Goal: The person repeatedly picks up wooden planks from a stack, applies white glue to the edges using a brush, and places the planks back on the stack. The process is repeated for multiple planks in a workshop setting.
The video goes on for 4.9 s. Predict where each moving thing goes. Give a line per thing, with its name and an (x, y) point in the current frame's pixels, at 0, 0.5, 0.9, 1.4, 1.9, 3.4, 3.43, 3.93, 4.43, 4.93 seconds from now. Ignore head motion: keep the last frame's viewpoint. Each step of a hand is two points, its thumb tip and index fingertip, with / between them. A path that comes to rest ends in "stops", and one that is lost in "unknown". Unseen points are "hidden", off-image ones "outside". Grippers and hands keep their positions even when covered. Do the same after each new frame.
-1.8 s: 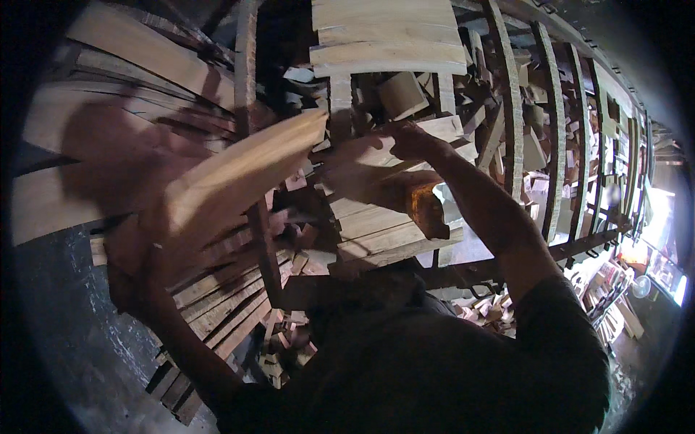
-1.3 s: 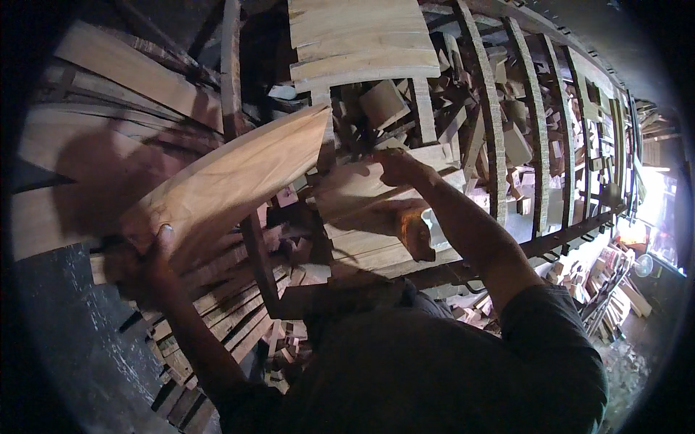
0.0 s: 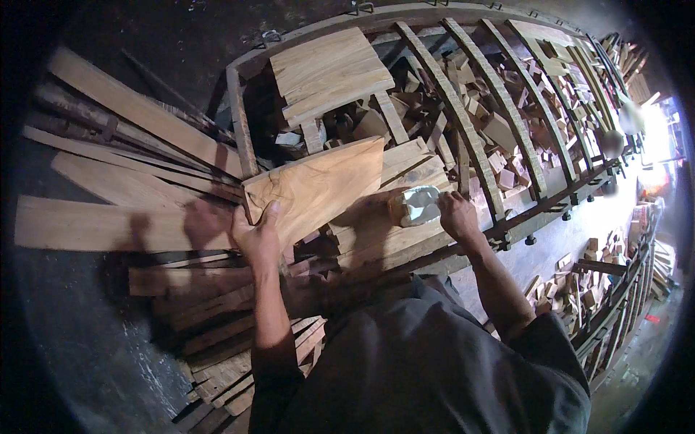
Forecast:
wide wooden plank: (319, 190) (325, 184) (323, 181) (320, 177) (324, 178) (328, 178) (328, 178) (331, 186) (335, 185) (341, 178)
glue brush: (433, 202) (429, 204) (431, 205) (433, 206) (441, 208) (461, 171) (459, 167) (349, 144) (357, 157) (416, 146)
left hand: (275, 204)/(261, 196) (281, 204)/(269, 186) (273, 195)/(266, 175) (271, 182)/(257, 166) (280, 189)/(264, 176) (288, 194)/(271, 183) (289, 194)/(272, 183) (297, 206)/(278, 194) (299, 208)/(281, 197) (292, 205)/(273, 193)
right hand: (442, 206)/(443, 200) (433, 207)/(437, 202) (437, 212)/(441, 206) (438, 209)/(441, 204) (443, 207)/(446, 205) (480, 168)/(476, 173) (478, 165)/(473, 171) (382, 116)/(383, 131) (388, 129)/(395, 138) (434, 137)/(435, 140)

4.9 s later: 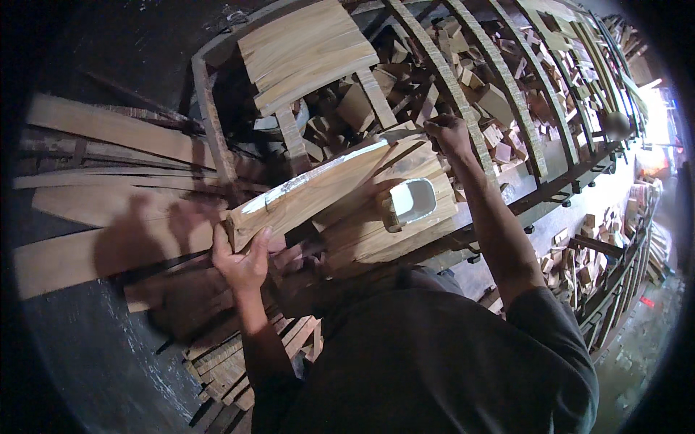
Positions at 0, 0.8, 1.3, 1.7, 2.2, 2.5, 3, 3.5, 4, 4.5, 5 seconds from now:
wide wooden plank: (317, 191) (308, 203) (315, 202) (320, 199) (327, 189) (320, 191) (315, 200) (318, 197) (320, 192) (299, 181) (336, 135)
glue brush: (405, 133) (286, 196) (323, 184) (379, 166) (421, 145) (432, 135) (340, 175) (404, 162) (381, 155) (428, 196) (432, 205)
left hand: (265, 228)/(243, 217) (272, 232)/(251, 219) (274, 228)/(253, 213) (273, 229)/(250, 213) (271, 225)/(250, 211) (267, 229)/(244, 215) (268, 231)/(247, 217) (271, 232)/(248, 219) (271, 224)/(249, 216) (236, 215)/(221, 201) (266, 151)/(264, 151)
right hand: (426, 123)/(426, 127) (315, 183)/(316, 178) (367, 173)/(367, 172) (404, 152)/(407, 155) (441, 135)/(443, 141) (447, 134)/(446, 135) (360, 177)/(366, 173) (425, 160)/(424, 163) (405, 158)/(403, 160) (442, 191)/(441, 191) (421, 126)/(426, 113)

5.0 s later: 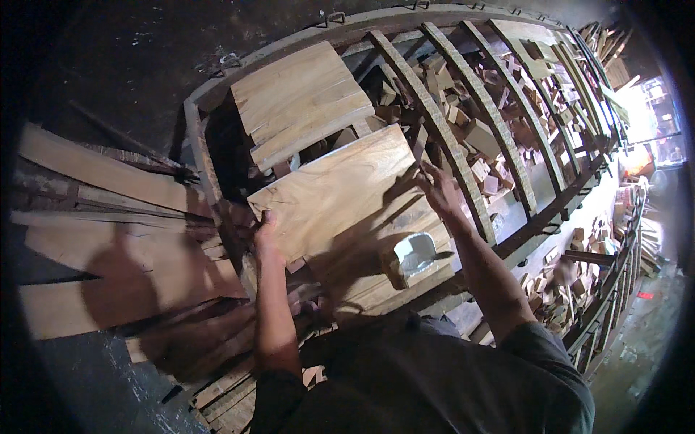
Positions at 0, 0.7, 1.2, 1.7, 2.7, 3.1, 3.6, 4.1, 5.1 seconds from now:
wide wooden plank: (337, 190) (332, 166) stops
left hand: (269, 209)/(265, 206) (274, 188)/(280, 192) (276, 189)/(279, 194) (278, 189)/(279, 197) (292, 212)/(286, 206) (291, 214)/(281, 212) (292, 233)/(291, 234) (300, 249)/(299, 243) (302, 260)/(296, 252)
right hand: (421, 180)/(424, 165) (395, 154)/(390, 149) (395, 150)/(393, 140) (397, 152)/(394, 146) (400, 167)/(401, 159) (405, 170)/(411, 157) (425, 190)/(425, 185) (420, 198)/(416, 186) (428, 191)/(428, 190)

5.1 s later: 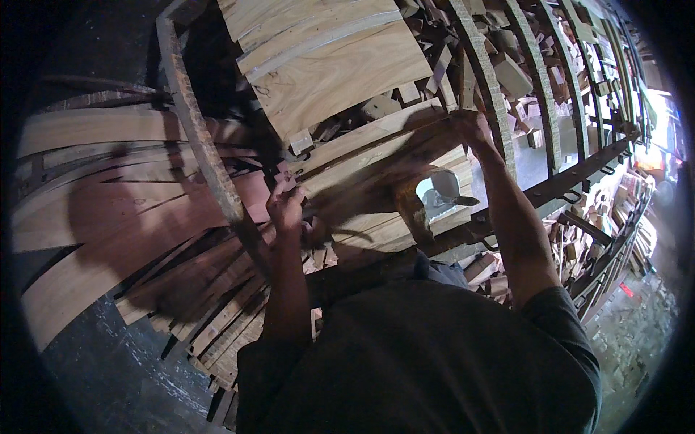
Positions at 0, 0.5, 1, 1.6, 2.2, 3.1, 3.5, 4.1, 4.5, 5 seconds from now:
glue brush: (458, 201) (458, 201) (458, 201) (458, 201) (458, 202) (458, 203) (448, 210) (469, 213) (468, 200) (475, 204)
narrow wooden strip: (372, 150) (371, 136) (379, 156) (400, 215) (437, 231) (380, 276) (393, 277) (417, 285) (423, 282) (424, 288)
left hand: (298, 188)/(291, 179) (289, 189)/(285, 178) (293, 218)/(270, 193) (308, 308)/(280, 277) (327, 334)/(304, 277) (317, 333)/(297, 313) (336, 337)/(317, 318) (363, 346)/(347, 329) (374, 348)/(356, 334) (385, 344)/(367, 327)
right hand: (452, 119)/(450, 117) (461, 110)/(457, 94) (487, 137)/(488, 100) (514, 178)/(511, 154) (528, 198)/(518, 192) (465, 201)/(460, 183) (456, 200)/(454, 191) (477, 196)/(470, 188) (479, 182)/(471, 181) (489, 181)/(484, 186)

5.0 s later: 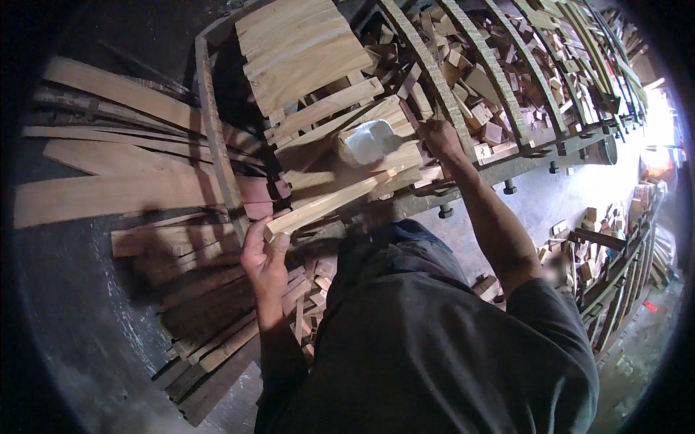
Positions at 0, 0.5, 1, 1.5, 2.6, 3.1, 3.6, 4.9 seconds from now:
glue brush: (403, 140) (423, 136) (372, 156) (394, 161) (435, 127) (436, 107) (406, 83) (300, 67)
narrow wooden strip: (342, 199) (339, 183) (353, 180) (365, 175) (341, 150) (299, 135) (282, 89) (281, 87)
left hand: (286, 234)/(275, 216) (284, 213)/(271, 198) (304, 198)/(291, 184) (313, 196)/(295, 174) (241, 193)/(223, 172) (191, 192)/(181, 176) (213, 116)/(207, 106) (237, 106)/(229, 93)
right hand: (422, 127)/(423, 137) (451, 132)/(448, 141) (413, 132)/(408, 136) (426, 145)/(424, 148) (456, 133)/(458, 127) (448, 117)/(449, 109) (427, 94)/(425, 92) (327, 77)/(327, 75)

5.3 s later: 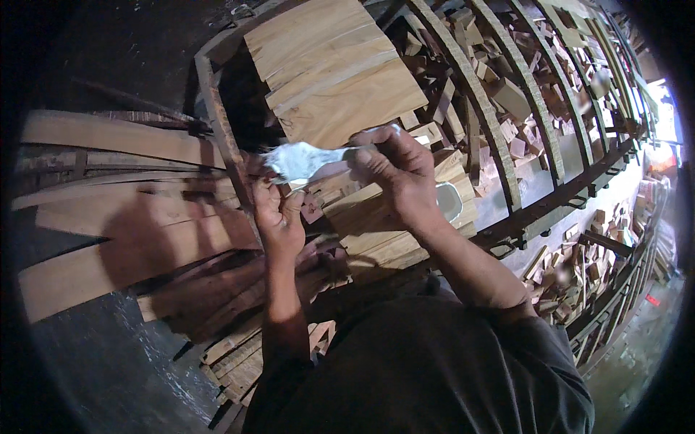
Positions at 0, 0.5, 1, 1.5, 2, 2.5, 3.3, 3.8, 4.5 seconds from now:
glue brush: (324, 157) (335, 164) (436, 138) (426, 140) (307, 176) (455, 146) (489, 163) (499, 168) (497, 165)
narrow wooden strip: (353, 168) (353, 163) (355, 162) (351, 163) (349, 165) (349, 157) (371, 144) (380, 138) (370, 138)
left hand: (300, 191)/(280, 171) (297, 190)/(272, 170) (292, 191)/(271, 171) (292, 193)/(274, 173) (289, 194)/(273, 172) (278, 188)/(275, 174) (305, 173)/(302, 172) (357, 151)/(352, 128) (364, 180)/(360, 161)
right hand: (359, 158)/(357, 150) (367, 169)/(369, 159) (454, 141)/(452, 138) (444, 145)/(442, 141) (340, 182)/(338, 170) (473, 151)/(472, 148) (508, 172)/(507, 168) (517, 177)/(515, 174) (514, 175)/(514, 168)

